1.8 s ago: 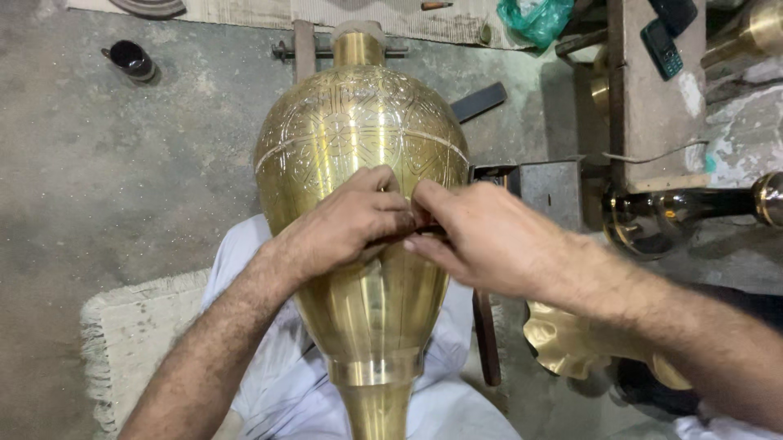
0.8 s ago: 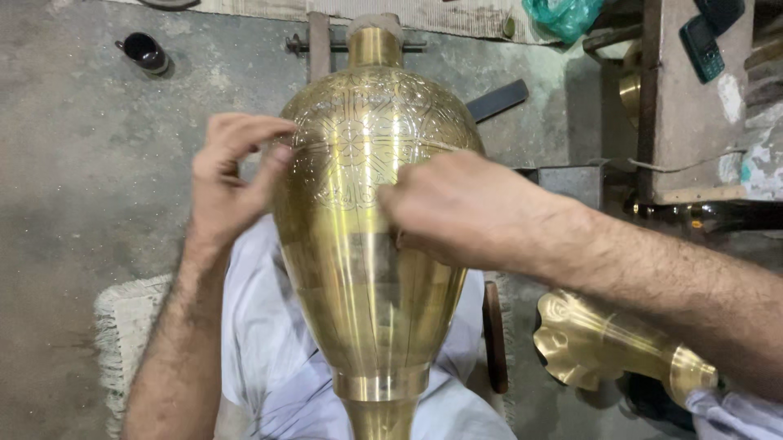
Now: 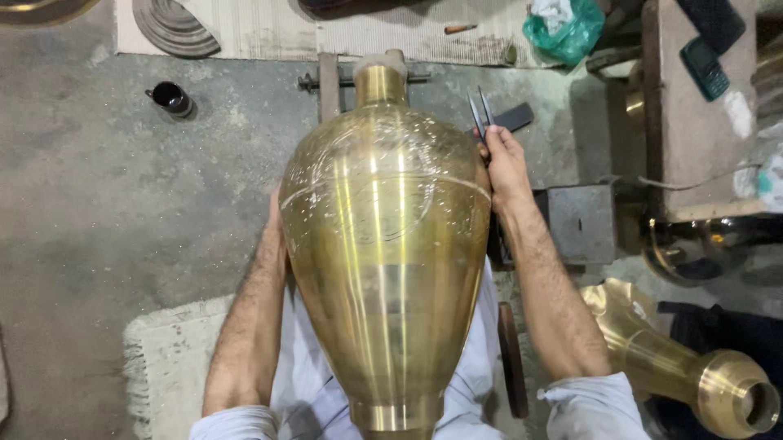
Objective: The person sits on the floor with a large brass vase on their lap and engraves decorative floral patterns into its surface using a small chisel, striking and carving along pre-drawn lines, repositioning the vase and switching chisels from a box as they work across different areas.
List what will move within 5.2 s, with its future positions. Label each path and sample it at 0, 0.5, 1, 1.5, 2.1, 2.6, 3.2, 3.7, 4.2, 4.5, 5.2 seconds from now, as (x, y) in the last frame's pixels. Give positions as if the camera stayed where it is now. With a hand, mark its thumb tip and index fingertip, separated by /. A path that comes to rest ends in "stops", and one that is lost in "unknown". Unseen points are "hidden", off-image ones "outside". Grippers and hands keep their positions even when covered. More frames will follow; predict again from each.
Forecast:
black metal divider compass: (483, 125) (512, 163) (553, 217) (472, 257) (464, 237) (465, 241) (455, 297) (465, 290) stops
left hand: (297, 157)/(328, 159) (293, 126)/(310, 134) (270, 176)/(265, 157) (433, 282)/(441, 254) (432, 266)/(440, 245) (429, 271)/(440, 250) (409, 278)/(422, 243) (426, 297)/(388, 264) stops
right hand: (494, 126)/(480, 133) (453, 169)/(444, 164) (560, 220)/(550, 198) (467, 266)/(466, 224) (461, 242)/(460, 203) (463, 250)/(463, 209) (462, 330)/(467, 299) (471, 306)/(484, 281) stops

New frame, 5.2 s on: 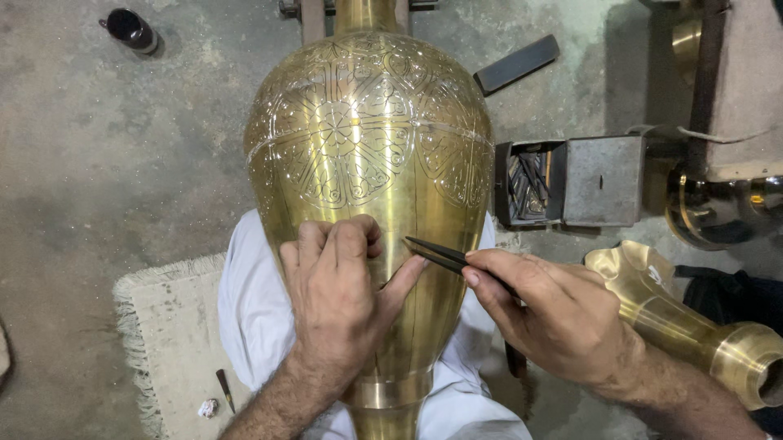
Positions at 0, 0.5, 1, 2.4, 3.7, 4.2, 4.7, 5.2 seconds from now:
large engraved brass vase: (369, 200) (371, 202) (371, 215) (366, 214) (368, 214) (365, 213) (363, 215) (376, 209)
black metal divider compass: (458, 262) (451, 260) (441, 253) (421, 239) (448, 241) (442, 258) (430, 215) hidden
left hand: (416, 268)/(377, 234) (415, 266)/(377, 229) (394, 255)/(415, 221) (388, 268)/(390, 239) (418, 247)/(436, 233) (409, 268)/(428, 247) (231, 109)/(235, 96) (257, 98)/(297, 98)
right hand: (469, 278)/(482, 254) (465, 288)/(468, 255) (499, 278)/(439, 259) (428, 239)/(440, 216) (431, 262)/(449, 233) (484, 323)/(470, 287) (422, 230)/(439, 204) (540, 171)/(528, 192)

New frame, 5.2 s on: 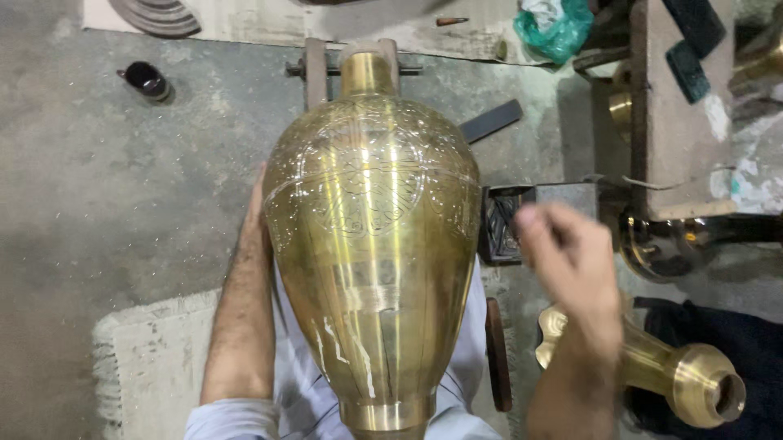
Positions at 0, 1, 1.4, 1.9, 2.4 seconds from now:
large engraved brass vase: (373, 244) (359, 243) (387, 237) (383, 233) (382, 231)
black metal divider compass: hidden hidden (550, 239) (472, 286) (468, 283)
left hand: (263, 143)/(297, 145) (266, 111)/(281, 137) (367, 266)/(319, 179) (421, 291)/(352, 208) (419, 291)/(344, 206)
right hand: (522, 210)/(512, 227) (434, 173)/(430, 179) (532, 242)/(543, 212) (475, 301)/(476, 273) (471, 302)/(470, 271)

